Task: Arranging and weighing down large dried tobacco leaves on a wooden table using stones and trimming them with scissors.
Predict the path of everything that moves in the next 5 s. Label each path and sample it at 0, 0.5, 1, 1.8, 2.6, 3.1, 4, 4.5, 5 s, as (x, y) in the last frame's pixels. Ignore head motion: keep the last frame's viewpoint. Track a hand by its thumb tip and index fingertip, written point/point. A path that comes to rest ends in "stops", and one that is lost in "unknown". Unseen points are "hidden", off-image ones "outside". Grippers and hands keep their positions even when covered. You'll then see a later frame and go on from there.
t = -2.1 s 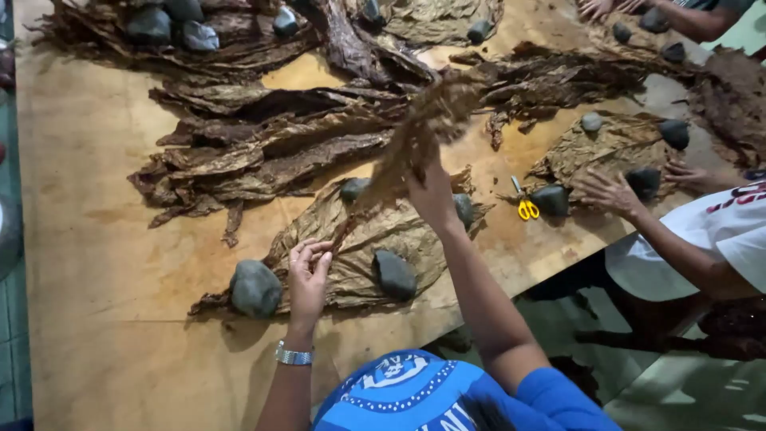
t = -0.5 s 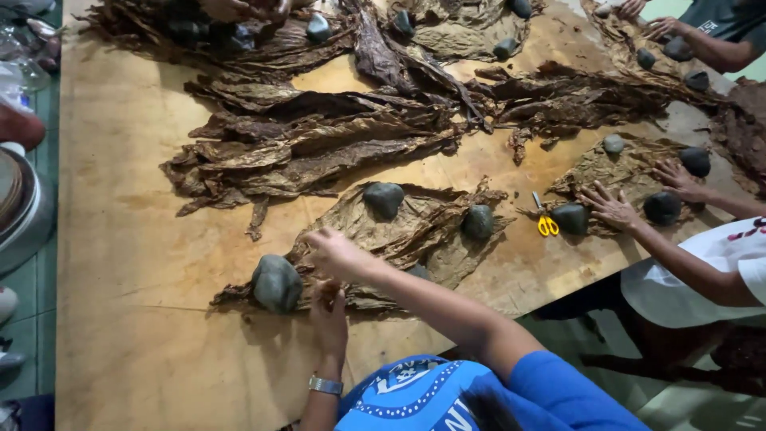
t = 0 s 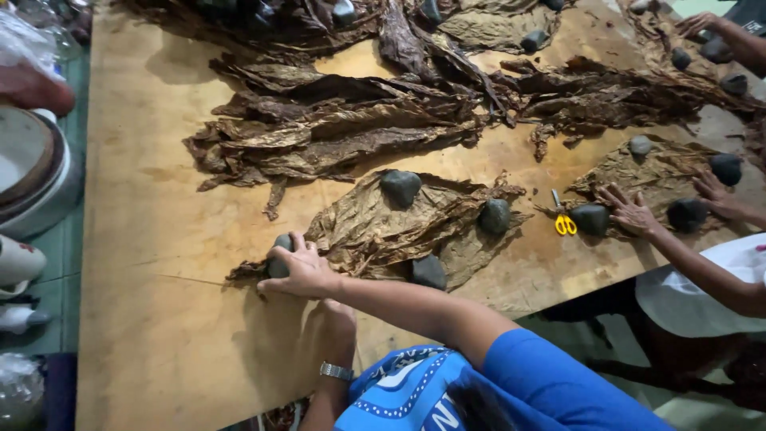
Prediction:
large gray stone: (281, 257) (289, 258) (309, 233) (292, 255) (307, 259) stops
tan dried tobacco leaf: (389, 243) (399, 241) (369, 234) (389, 236) (400, 227) (393, 222) (409, 236) (421, 227) (422, 230)
left hand: (347, 285)/(333, 282) (340, 280)/(337, 273) (269, 264)/(249, 261) (259, 280)/(223, 269) (385, 208)/(386, 209) (367, 207)/(368, 210) (442, 233)/(455, 219) (465, 221)/(462, 222) (460, 201)/(458, 208)
right hand: (261, 287)/(268, 258) (275, 252)/(272, 233) (299, 220)/(294, 211) (273, 276)/(282, 242) (422, 251)/(426, 233) (417, 236)/(418, 230) (466, 246)/(468, 242) (503, 222)/(481, 220) (478, 233)/(482, 230)

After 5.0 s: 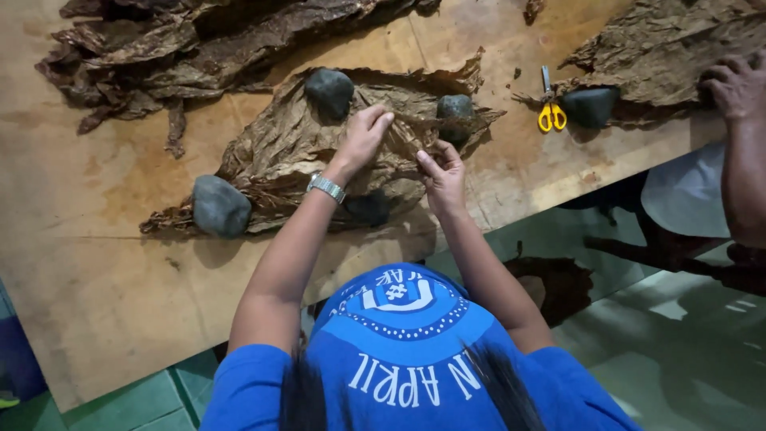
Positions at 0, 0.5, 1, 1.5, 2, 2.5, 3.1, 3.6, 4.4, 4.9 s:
tan dried tobacco leaf: (353, 156) (357, 158) (357, 157) (356, 157) (363, 159) (364, 152) (369, 153) (368, 151) (363, 165) (360, 145)
left hand: (392, 117)/(392, 125) (411, 137)/(423, 134) (433, 145)/(444, 129) (421, 130)/(421, 128) (454, 129)/(448, 120) (471, 115)/(468, 115) (470, 101)/(455, 100) (473, 87)/(458, 88) (391, 137)/(385, 137) (399, 81)/(396, 77)
right hand: (421, 153)/(427, 148) (433, 137)/(442, 129) (429, 140)/(448, 135) (430, 146)/(444, 143) (450, 131)/(454, 127) (461, 134)/(467, 122) (517, 139)/(509, 132) (523, 141)/(507, 125) (430, 144)/(425, 144) (429, 152)/(424, 159)

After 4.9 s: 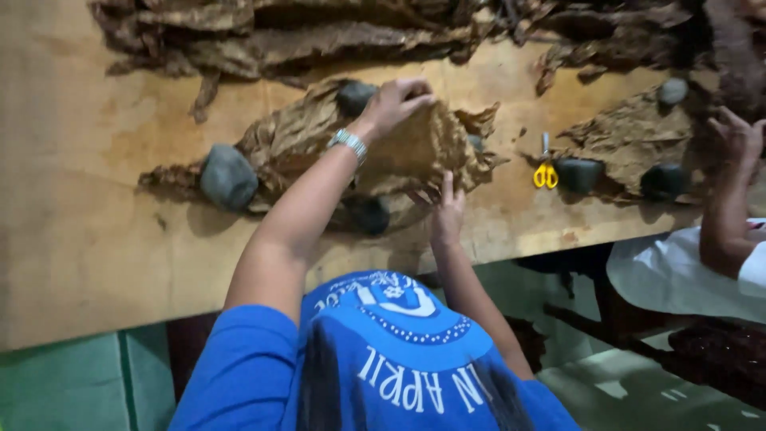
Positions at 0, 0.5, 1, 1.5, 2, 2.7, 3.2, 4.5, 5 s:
dark angular stone: (356, 98) (356, 98) (356, 98) (349, 100) (376, 58) (348, 97) (346, 103) stops
tan dried tobacco leaf: (383, 153) (379, 158) (358, 168) (354, 170) (350, 160) (338, 159) (327, 144) (332, 162) (333, 155)
left hand: (437, 103)/(434, 100) (424, 78)/(420, 83) (354, 136)/(347, 139) (347, 135)/(345, 131) (342, 106)/(343, 103) (332, 80)/(336, 78) (330, 198)/(335, 182) (331, 204)/(334, 196) (335, 214)/(338, 203)
right hand: (445, 174)/(437, 180) (391, 207)/(392, 204) (426, 195)/(431, 207) (350, 116)/(361, 90) (359, 66)/(377, 38) (335, 105)/(355, 83) (368, 114)/(378, 94) (389, 194)/(390, 188) (350, 224)/(367, 184)

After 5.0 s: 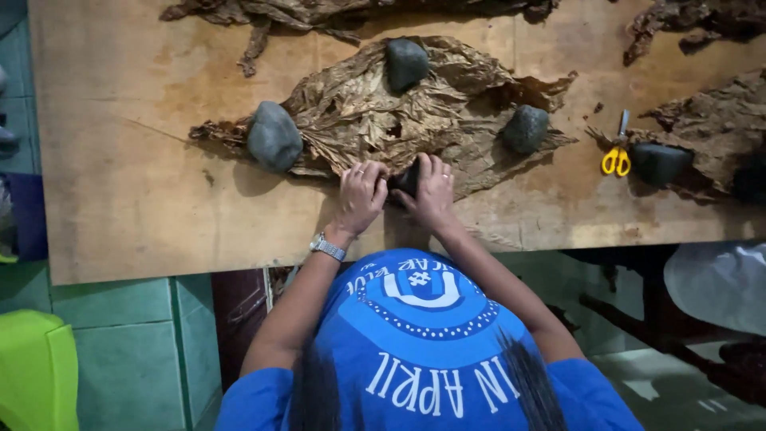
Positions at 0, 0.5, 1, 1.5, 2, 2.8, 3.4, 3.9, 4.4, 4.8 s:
flat dark stone: (406, 182) (444, 191) (398, 165) (411, 178) stops
tan dried tobacco leaf: (389, 122) (391, 125) (399, 120) (399, 120) (406, 126) (403, 122) (398, 127) (412, 119) stops
left hand: (385, 185)/(389, 174) (396, 193)/(406, 178) (390, 223)/(396, 216) (401, 219)/(408, 211) (406, 217)/(408, 213) (443, 164)/(452, 125) (437, 168)/(447, 134) (483, 107)/(493, 70) (502, 136)/(514, 95) (492, 137)/(514, 97)
right hand: (397, 196)/(420, 155) (430, 206)/(454, 165) (380, 186)/(405, 141) (441, 147)/(464, 140) (461, 158)/(471, 153) (467, 163)/(475, 158) (494, 68)/(507, 80) (538, 57)/(548, 54) (555, 80)/(559, 76) (500, 124)/(535, 97)

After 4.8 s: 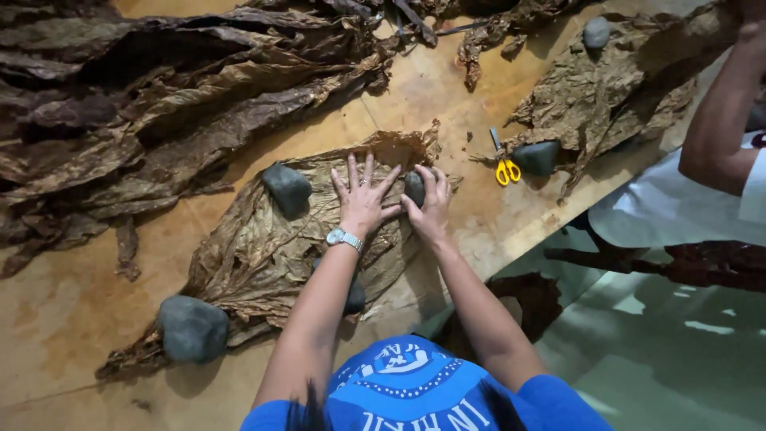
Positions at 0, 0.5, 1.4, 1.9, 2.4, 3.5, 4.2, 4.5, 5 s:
flat dark stone: (352, 296) (352, 296) (352, 296) (352, 296) (329, 278) (407, 250) (340, 275) (334, 278) (330, 286)
rounded speckled stone: (416, 188) (396, 156) (397, 156) (403, 158) (401, 151) stops
tan dried tobacco leaf: (321, 239) (321, 239) (321, 239) (321, 239) (321, 239) (313, 235) (299, 250) stops
left hand: (400, 210)/(400, 169) (382, 199)/(390, 186) (364, 124)/(369, 120) (384, 263)/(374, 229) (281, 321)/(283, 301) (365, 271)/(364, 266) (317, 298)/(308, 281) (318, 332)/(272, 312) (319, 341)/(297, 318)
right hand: (401, 198)/(417, 167) (381, 165)/(401, 130) (374, 164)/(409, 134) (386, 178)/(416, 144) (327, 308)/(313, 277) (418, 237)/(406, 222) (335, 295)/(329, 253) (327, 301)/(320, 255) (236, 270)/(219, 252)

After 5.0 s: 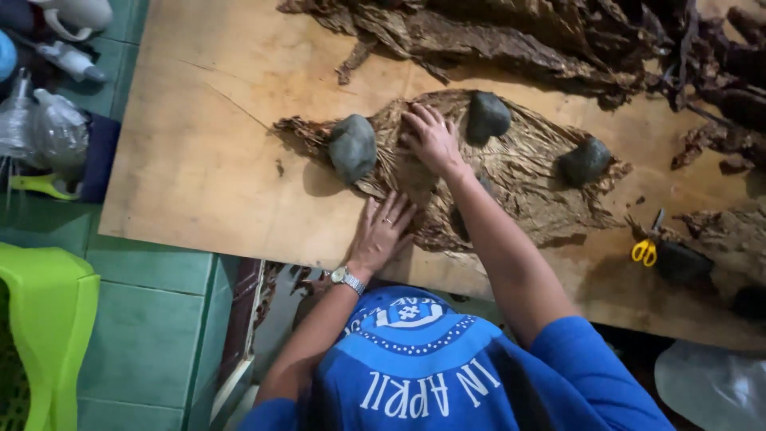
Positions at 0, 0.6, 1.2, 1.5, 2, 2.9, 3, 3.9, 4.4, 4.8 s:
long brown dried tobacco leaf: hidden outside outside outside outside outside outside (405, 99) (426, 119) (405, 115)
left hand: (415, 236)/(417, 205) (387, 227)/(406, 217) (403, 232)/(414, 212) (403, 229)/(414, 207) (403, 226)/(413, 202) (402, 228)/(412, 205) (403, 227)/(413, 205) (429, 160)/(411, 145) (435, 176)/(425, 165) (427, 169)/(451, 180)
right hand: (402, 136)/(403, 113) (402, 156)/(409, 127) (540, 80)/(543, 80) (561, 82)/(586, 71) (575, 58)/(580, 49) (615, 44)/(616, 55) (522, 113)/(516, 109) (449, 188)/(444, 190) (466, 169)/(469, 165) (423, 206)/(433, 189)

